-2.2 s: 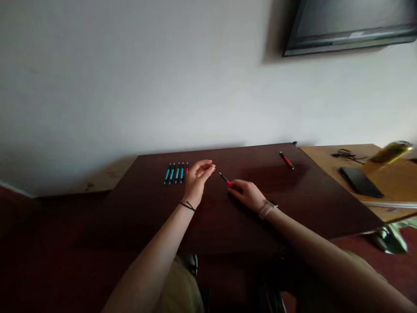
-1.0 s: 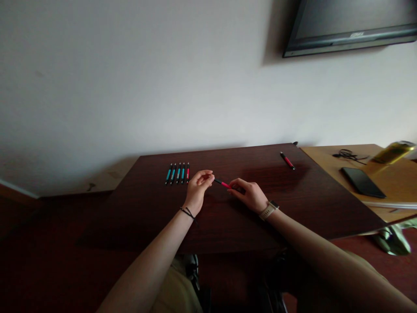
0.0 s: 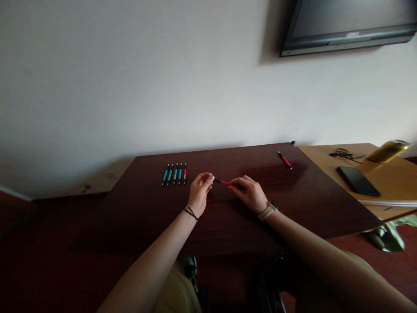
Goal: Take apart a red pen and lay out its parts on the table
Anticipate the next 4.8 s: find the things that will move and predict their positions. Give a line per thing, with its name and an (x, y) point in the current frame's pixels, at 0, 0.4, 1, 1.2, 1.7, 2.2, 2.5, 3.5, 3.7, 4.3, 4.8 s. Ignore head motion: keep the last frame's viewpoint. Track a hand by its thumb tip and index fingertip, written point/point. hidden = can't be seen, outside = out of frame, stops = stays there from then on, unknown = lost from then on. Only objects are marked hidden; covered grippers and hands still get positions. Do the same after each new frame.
left hand: (215, 177)/(211, 177) (218, 182)/(217, 182) (211, 184)/(213, 177) (212, 179)/(216, 175) (221, 181)/(223, 178) (218, 181)/(218, 184) (214, 179)/(215, 183) (211, 177)/(211, 181) stops
right hand: (231, 187)/(230, 185) (229, 189)/(228, 186) (227, 191)/(226, 189) (229, 191)/(227, 188) (228, 190)/(227, 188) (230, 189)/(228, 180) (232, 186)/(231, 181) (231, 184)/(231, 184) (232, 183)/(234, 190) stops

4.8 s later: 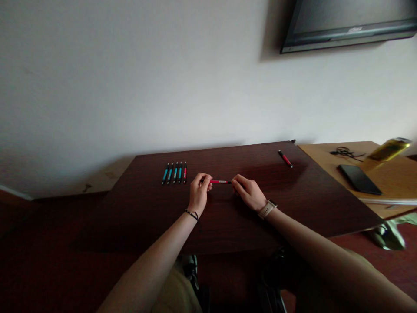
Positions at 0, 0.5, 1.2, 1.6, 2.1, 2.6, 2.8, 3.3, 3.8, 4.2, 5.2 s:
red pen with black grip: (219, 182) (219, 182) (219, 183) (219, 183) (223, 182) (227, 186) (224, 184) (220, 181) (241, 173) (288, 169) (288, 174)
left hand: (211, 176)/(211, 180) (210, 176)/(211, 179) (212, 176)/(213, 181) (211, 176)/(214, 178) (223, 184)/(225, 174) (224, 186)/(223, 169) (220, 182)/(218, 167) (207, 175)/(208, 168) (209, 178)/(210, 174) (215, 180)/(216, 178) (220, 182)/(222, 181)
right hand: (233, 182)/(236, 190) (233, 182)/(237, 194) (229, 188)/(229, 186) (229, 186)/(230, 192) (229, 186)/(227, 183) (232, 182)/(235, 195) (232, 182)/(230, 188) (235, 183)/(234, 182) (259, 174)/(259, 175) (305, 177)/(307, 177) (301, 186)/(304, 187)

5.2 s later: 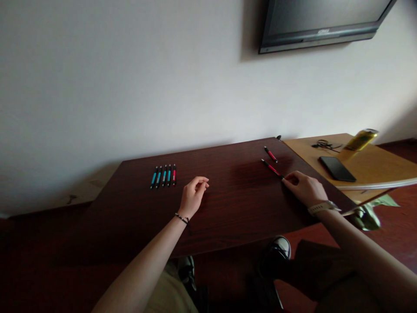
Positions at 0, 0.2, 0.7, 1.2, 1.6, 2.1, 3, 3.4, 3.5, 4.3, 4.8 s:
red pen with black grip: (272, 170) (273, 169) (269, 166) (264, 159) (264, 156) stops
left hand: (206, 183)/(208, 182) (206, 183)/(209, 182) (206, 185)/(209, 183) (206, 186)/(210, 184) (207, 187)/(211, 185) (207, 187)/(211, 185) (208, 187)/(212, 187) (207, 188)/(212, 187) (208, 188)/(213, 187) (215, 193)/(217, 197) (215, 194)/(218, 197)
right hand: (284, 181)/(287, 181) (284, 181)/(287, 181) (277, 176)/(280, 178) (271, 169)/(274, 169) (269, 166)/(274, 166) (270, 166)/(274, 166) (271, 166)/(275, 166) (271, 166)/(275, 166) (271, 166)/(275, 167) (218, 201)/(220, 201) (219, 201)/(220, 201)

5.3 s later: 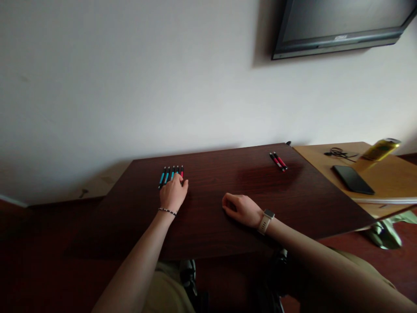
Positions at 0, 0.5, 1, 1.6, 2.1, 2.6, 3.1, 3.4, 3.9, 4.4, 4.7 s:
red pen with black grip: (182, 174) (182, 175) (204, 180) (225, 188) stops
left hand: (186, 181)/(182, 181) (183, 185)/(179, 187) (195, 188)/(194, 190) (210, 193)/(209, 194) (206, 186)/(206, 193) (206, 185)/(205, 193) (206, 184)/(205, 193) (208, 188)/(208, 188) stops
right hand: (226, 208)/(226, 208) (226, 208)/(225, 208) (226, 206)/(226, 206) (240, 183)/(239, 182) (236, 183)/(241, 196) (235, 187)/(239, 195) (234, 191)/(236, 189) stops

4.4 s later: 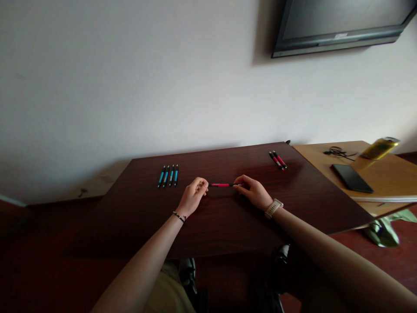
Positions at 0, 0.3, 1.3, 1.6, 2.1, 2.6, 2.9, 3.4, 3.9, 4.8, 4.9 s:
left hand: (207, 185)/(208, 187) (207, 184)/(207, 189) (202, 184)/(202, 188) (193, 193)/(194, 192) (195, 193)/(196, 193) (206, 191)/(207, 187) (210, 188)/(211, 186) (210, 187)/(211, 189) (210, 186)/(210, 190) (203, 183)/(203, 189) (204, 182)/(204, 186)

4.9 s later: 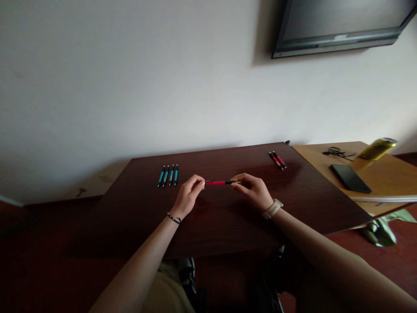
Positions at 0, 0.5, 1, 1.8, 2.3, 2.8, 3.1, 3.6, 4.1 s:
red pen with black grip: (220, 183) (230, 184) (237, 189) (238, 192) (238, 193) hidden hidden hidden (235, 193)
left hand: (204, 182)/(204, 186) (216, 189)/(217, 189) (226, 197)/(230, 192) (236, 194)/(230, 200) (239, 194)/(233, 203) (239, 195)/(232, 212) (239, 194)/(228, 214) (240, 197)/(228, 212) (235, 195)/(229, 198)
right hand: (233, 185)/(232, 182) (238, 173)/(230, 184) (254, 163)/(254, 183) (243, 167)/(250, 184) (238, 167)/(246, 184) (236, 168)/(244, 185) (235, 168)/(244, 185) (233, 168)/(243, 185) (240, 166)/(246, 184)

